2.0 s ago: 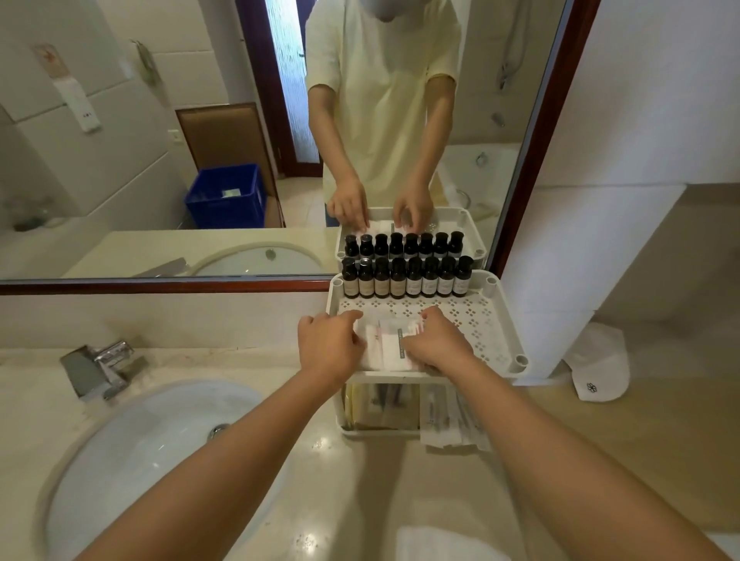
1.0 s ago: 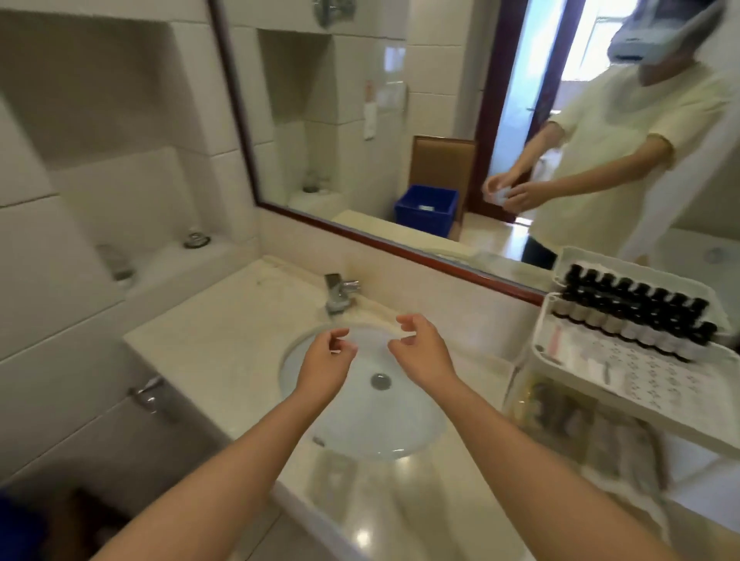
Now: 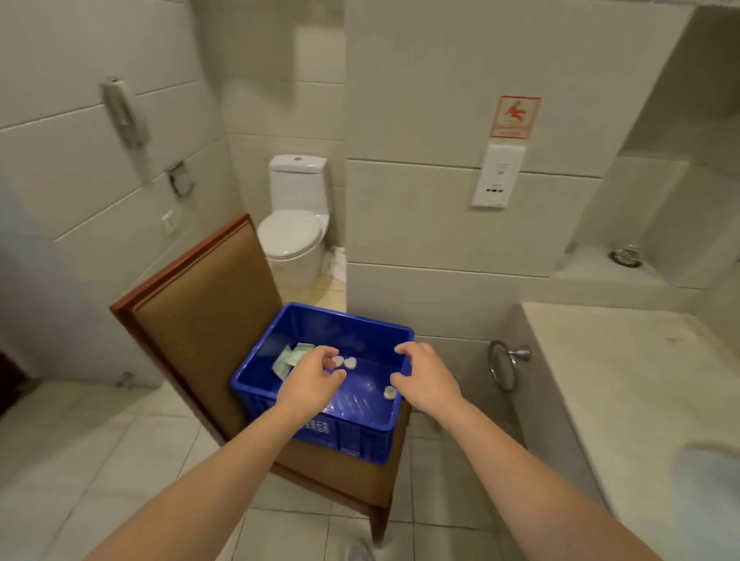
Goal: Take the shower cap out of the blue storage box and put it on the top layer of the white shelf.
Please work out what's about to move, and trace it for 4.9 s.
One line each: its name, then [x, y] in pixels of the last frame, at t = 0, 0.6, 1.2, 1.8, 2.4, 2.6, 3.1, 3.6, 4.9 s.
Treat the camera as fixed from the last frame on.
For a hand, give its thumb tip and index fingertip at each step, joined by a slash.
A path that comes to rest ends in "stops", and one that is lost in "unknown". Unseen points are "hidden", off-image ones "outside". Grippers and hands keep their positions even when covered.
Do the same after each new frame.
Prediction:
cream shower cap packet: [301, 354] [301, 354] [301, 354] [301, 354] [301, 354] [296, 359] [301, 350] [285, 370] [300, 341]
cream shower cap packet: hidden [317, 355] [317, 355] [317, 355] [317, 355] [317, 355] [317, 355] [317, 355] [327, 368]
left hand: [342, 367]/[336, 349] [301, 332]/[292, 324] [284, 333]/[277, 327] [296, 363]/[291, 357] [293, 370]/[291, 363] [293, 371]/[289, 365] [311, 363]/[298, 352] [283, 374]/[283, 374] [298, 346]/[298, 342]
right hand: [394, 372]/[396, 345] [338, 325]/[338, 310] [313, 329]/[314, 319] [308, 353]/[310, 344] [306, 360]/[296, 350] [304, 357]/[301, 355] [299, 352]/[301, 354] [301, 370]/[298, 373] [325, 354]/[330, 358]

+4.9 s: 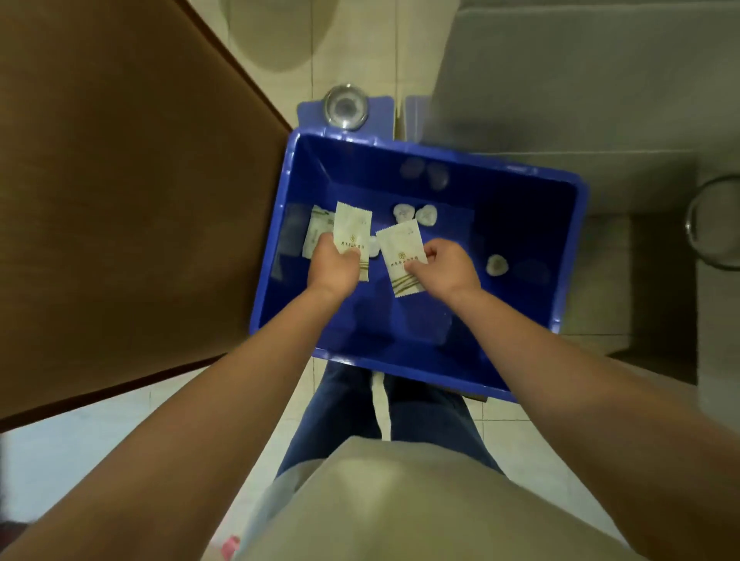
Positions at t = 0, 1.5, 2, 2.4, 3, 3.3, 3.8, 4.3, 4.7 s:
cream shower cap packet: [353, 238] hidden hidden hidden hidden hidden hidden outside outside
cream shower cap packet: [402, 257] outside hidden hidden hidden hidden hidden outside outside
left hand: [352, 248]/[349, 235] outside outside outside unknown
right hand: [407, 261]/[415, 264] outside unknown

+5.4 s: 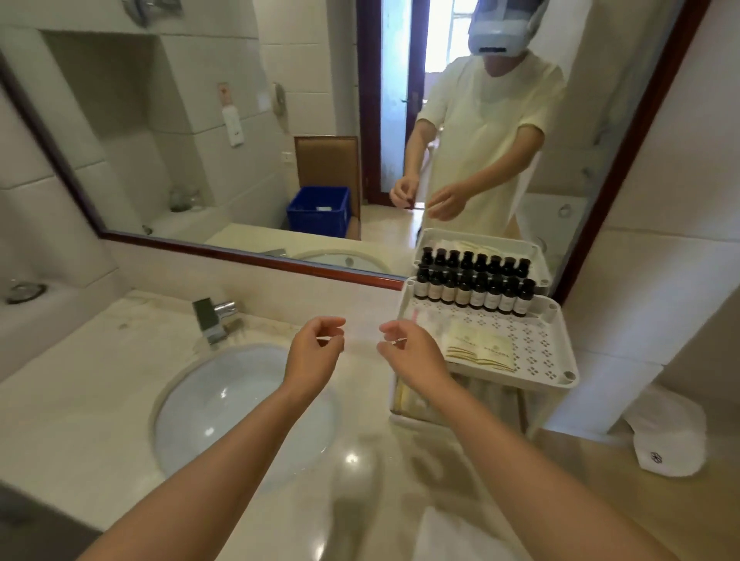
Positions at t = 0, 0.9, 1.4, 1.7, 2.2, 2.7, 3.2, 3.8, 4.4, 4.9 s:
left hand: [337, 337]/[343, 321] outside outside unknown
right hand: [378, 340]/[378, 327] outside outside outside outside outside outside outside outside outside

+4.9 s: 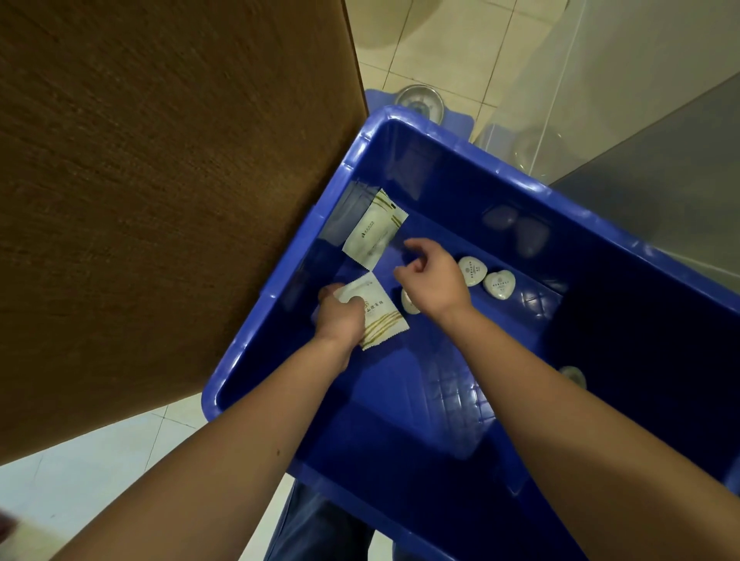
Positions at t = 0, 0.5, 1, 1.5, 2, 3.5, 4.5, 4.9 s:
cream shower cap packet: [372, 310] [386, 300] [393, 308] [411, 333] [540, 465] hidden hidden hidden
cream shower cap packet: [375, 229] [374, 228] [396, 232] [473, 281] [730, 510] hidden hidden hidden
left hand: [351, 307]/[347, 288] [372, 286]/[369, 252] [383, 294]/[382, 241] [402, 316]/[385, 299] [500, 425]/[498, 406] unknown
right hand: [401, 267]/[404, 241] [375, 255]/[384, 214] [401, 247]/[394, 255] [497, 283]/[484, 275] [694, 471]/[695, 477] unknown

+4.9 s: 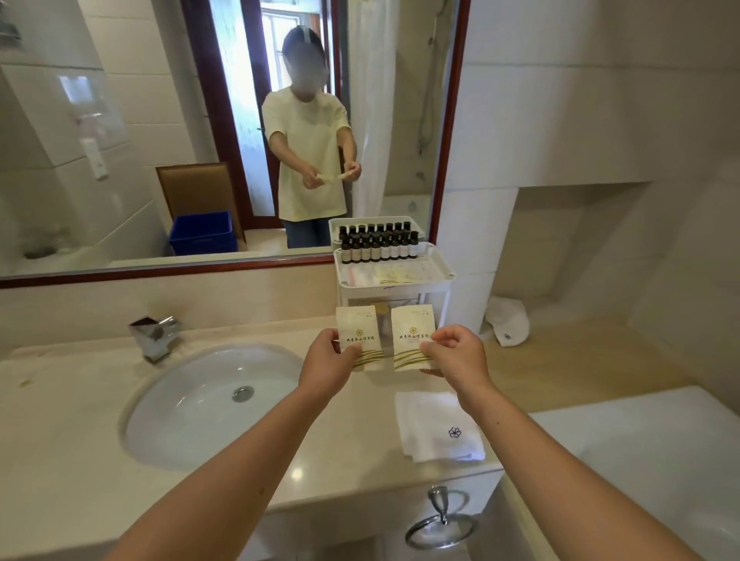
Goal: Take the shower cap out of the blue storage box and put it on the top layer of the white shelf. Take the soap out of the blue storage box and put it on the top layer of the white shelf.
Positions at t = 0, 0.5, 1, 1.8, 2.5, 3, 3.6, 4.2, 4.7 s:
cream shower cap packet: [360, 338] [402, 254] [414, 242] [424, 252] [424, 253] [424, 253] hidden hidden hidden
cream shower cap packet: [414, 337] [434, 250] [436, 231] [440, 252] [443, 252] [443, 252] hidden hidden hidden
left hand: [355, 343]/[348, 334] [395, 271]/[377, 244] [408, 256]/[396, 241] [415, 276]/[403, 262] [408, 273]/[403, 265] [351, 305]/[336, 293] outside/[110, 555] outside unknown
right hand: [422, 345]/[432, 340] [442, 271]/[445, 265] [440, 252]/[442, 246] [436, 270]/[434, 268] [438, 263]/[425, 260] [375, 299]/[360, 286] [202, 517]/[170, 486] outside unknown

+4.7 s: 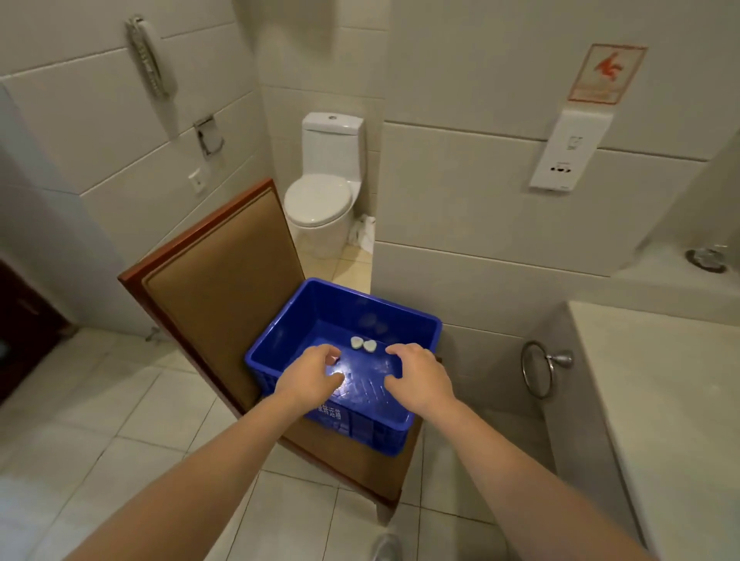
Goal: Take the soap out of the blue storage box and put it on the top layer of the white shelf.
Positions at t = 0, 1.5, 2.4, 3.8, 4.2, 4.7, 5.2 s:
white heart-shaped soap: [331, 357] [331, 357] [333, 355] [393, 366] [482, 415] outside outside
white heart-shaped soap: [356, 342] [356, 342] [351, 349] [418, 394] [514, 465] outside hidden
left hand: [343, 372]/[338, 351] [332, 353]/[333, 343] [335, 357]/[335, 350] [390, 374]/[406, 360] [472, 444]/[499, 413] outside outside
right hand: [387, 373]/[388, 342] [357, 345]/[359, 336] [350, 345]/[351, 345] [401, 403]/[418, 379] [488, 474]/[516, 448] outside unknown

